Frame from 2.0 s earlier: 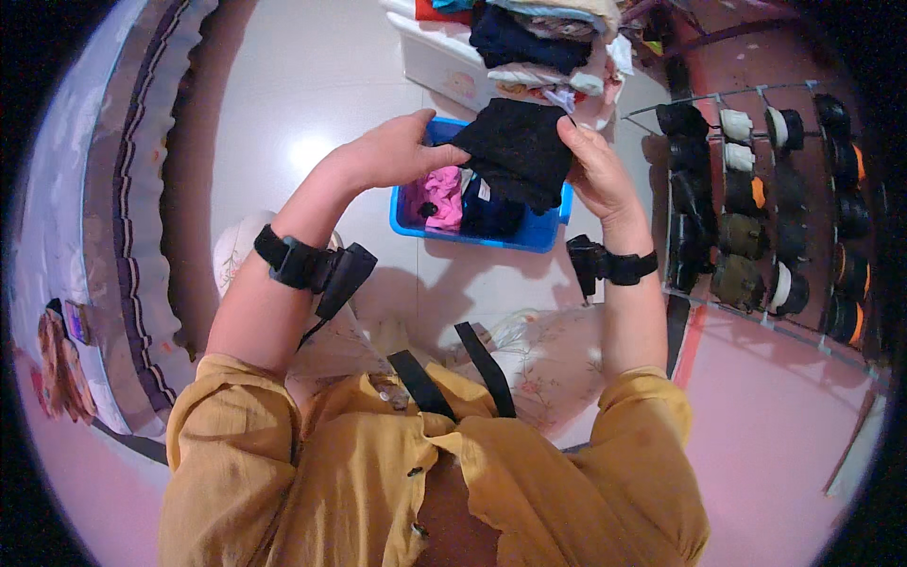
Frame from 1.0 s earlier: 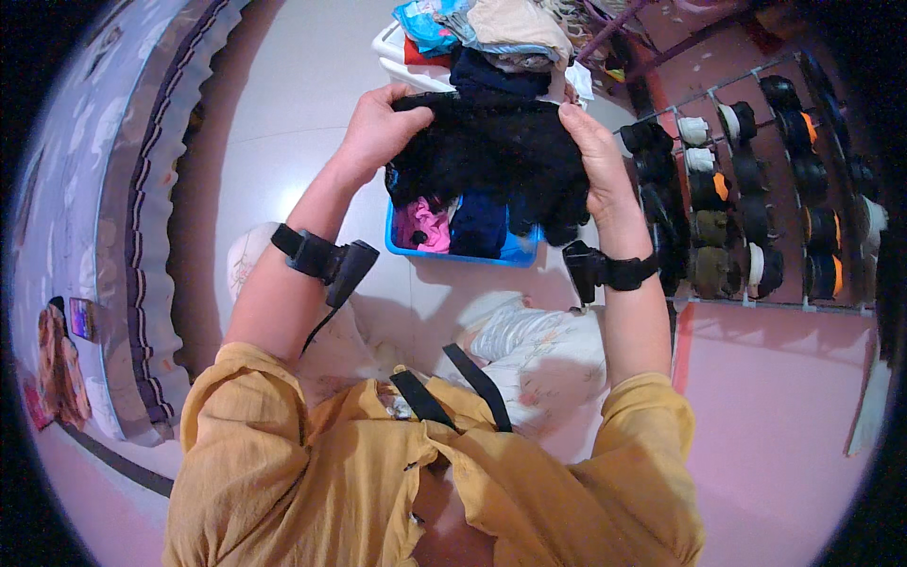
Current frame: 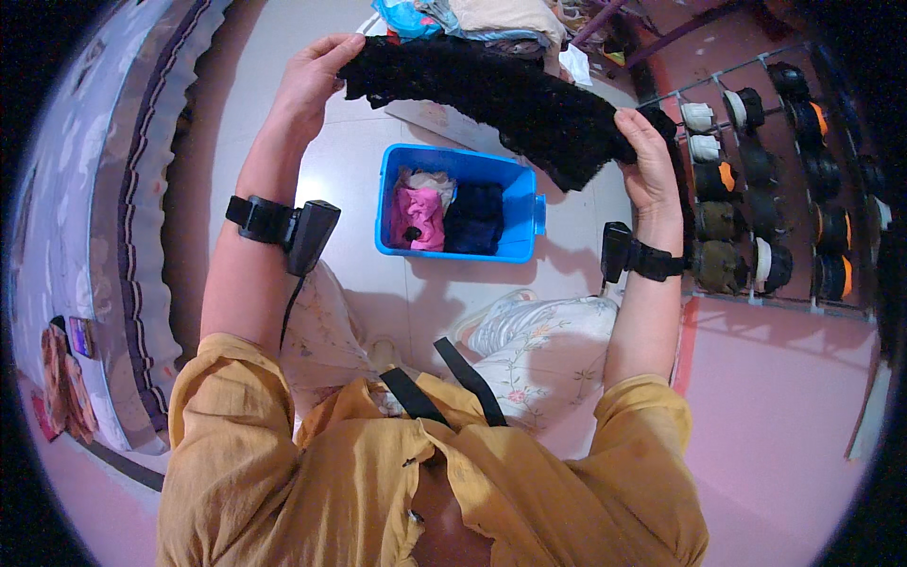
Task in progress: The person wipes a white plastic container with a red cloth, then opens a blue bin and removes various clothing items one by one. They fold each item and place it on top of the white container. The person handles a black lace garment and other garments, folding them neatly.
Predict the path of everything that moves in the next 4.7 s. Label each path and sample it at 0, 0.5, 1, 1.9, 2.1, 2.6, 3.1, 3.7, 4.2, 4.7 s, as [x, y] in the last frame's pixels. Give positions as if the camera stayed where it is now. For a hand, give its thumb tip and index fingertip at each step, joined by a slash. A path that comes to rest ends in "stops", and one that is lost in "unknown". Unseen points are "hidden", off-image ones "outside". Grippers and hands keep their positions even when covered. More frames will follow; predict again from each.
black lace underwear: [493, 94] [415, 139] [403, 83] [466, 99] [475, 109] [458, 98] [468, 107] [437, 96] [300, 128] [369, 114]
left hand: [358, 38]/[365, 43] [342, 21]/[371, 16] [336, 23]/[360, 20] [400, 66]/[399, 37] [397, 87]/[388, 73] [352, 63]/[348, 49] [343, 46]/[349, 53] [341, 73]/[318, 59] [139, 42]/[142, 42] [195, 68]/[210, 70]
right hand: [618, 115]/[610, 109] [492, 161]/[488, 157] [448, 63]/[459, 49] [550, 43]/[549, 26] [565, 41]/[564, 23] [605, 53]/[602, 34] [607, 58]/[604, 42] [578, 52]/[575, 38] [454, 43]/[424, 57] [487, 34]/[469, 4]

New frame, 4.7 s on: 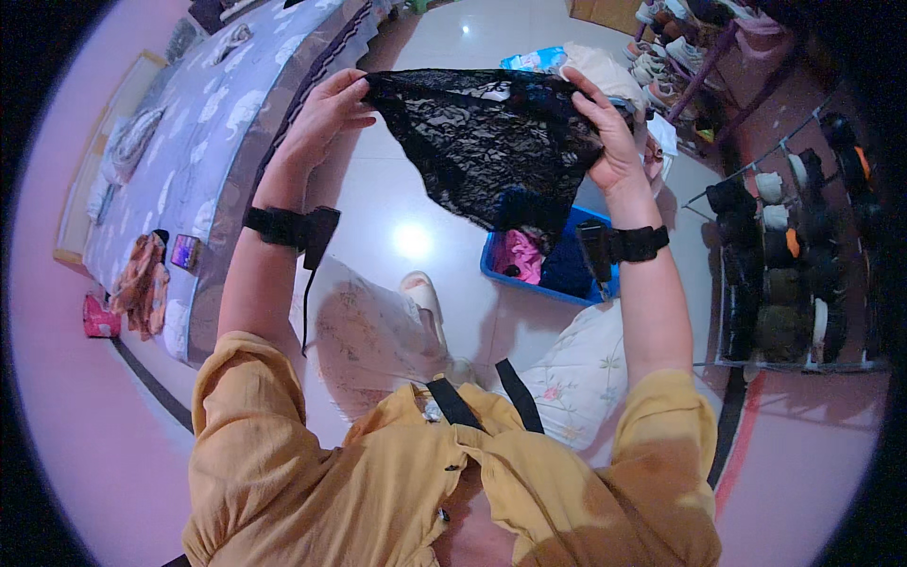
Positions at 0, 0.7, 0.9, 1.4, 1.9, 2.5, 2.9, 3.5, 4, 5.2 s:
black lace underwear: [489, 145] [509, 143] [517, 143] [509, 144] [501, 163] [502, 158] [493, 164] [478, 125] [464, 150] [484, 130]
left hand: [366, 79]/[375, 84] [425, 114]/[422, 125] [431, 119]/[428, 128] [419, 106]/[423, 110] [417, 107]/[422, 113] [425, 154]/[417, 162] [403, 145]/[413, 145] [338, 103]/[338, 97] [354, 100]/[365, 94] [385, 78]/[411, 74]
right hand: [574, 95]/[562, 72] [594, 96]/[584, 85] [603, 94]/[594, 82] [594, 98]/[587, 93] [560, 144]/[556, 141] [587, 107]/[580, 90] [585, 98]/[579, 83] [606, 85]/[602, 69] [568, 93]/[553, 88] [546, 20]/[535, 18]

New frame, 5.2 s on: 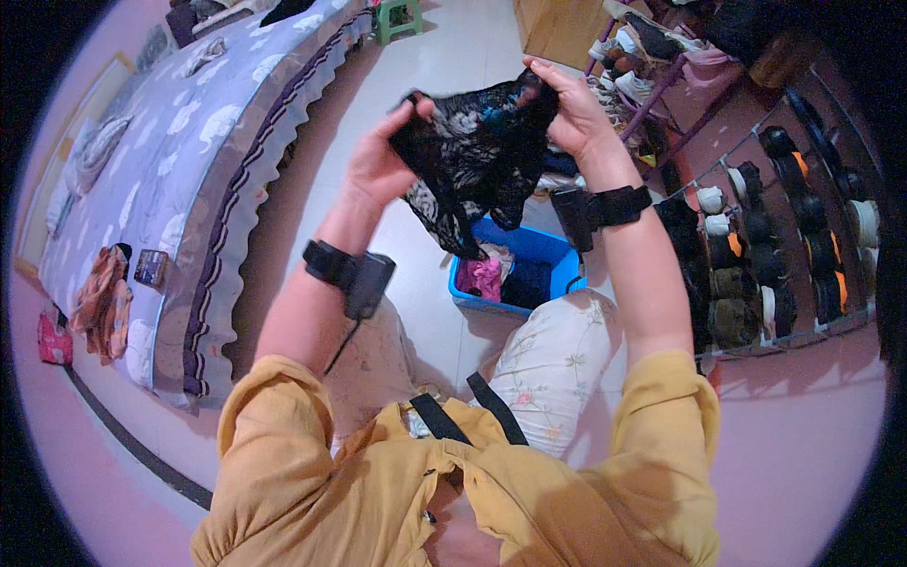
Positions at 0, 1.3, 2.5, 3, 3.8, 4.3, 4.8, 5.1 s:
black lace underwear: [475, 156] [448, 122] [362, 330] [362, 315] [365, 282] [369, 256] [367, 159] [365, 149]
left hand: [393, 100]/[419, 99] outside/[360, 13] [294, 376]/[296, 381] [284, 344]/[283, 331] [365, 219]/[370, 212] [268, 265]/[274, 256] [198, 202]/[193, 196] [187, 189]/[181, 181]
right hand: [535, 63]/[525, 60] [579, 40]/[556, 26] [455, 396]/[451, 395] [455, 311]/[443, 296] [373, 179]/[371, 188] [488, 215]/[501, 209] [564, 111]/[569, 107] [589, 100]/[591, 95]

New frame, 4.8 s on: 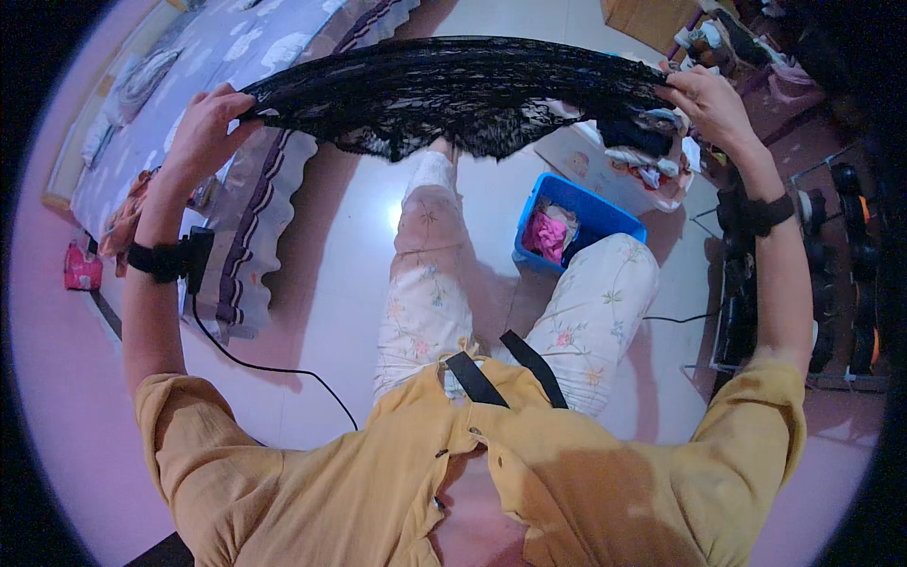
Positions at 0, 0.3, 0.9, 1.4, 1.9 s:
black lace underwear: [453, 94] [455, 82] [426, 218] [426, 218] [432, 247]
left hand: [251, 123]/[246, 117] [240, 109]/[234, 101] [319, 157]/[324, 157] [341, 153]/[345, 154] [378, 193]/[370, 196]
right hand: [663, 89]/[667, 85] [689, 84]/[690, 80] [536, 139]/[543, 141] [499, 137]/[507, 139] [459, 198]/[467, 174]

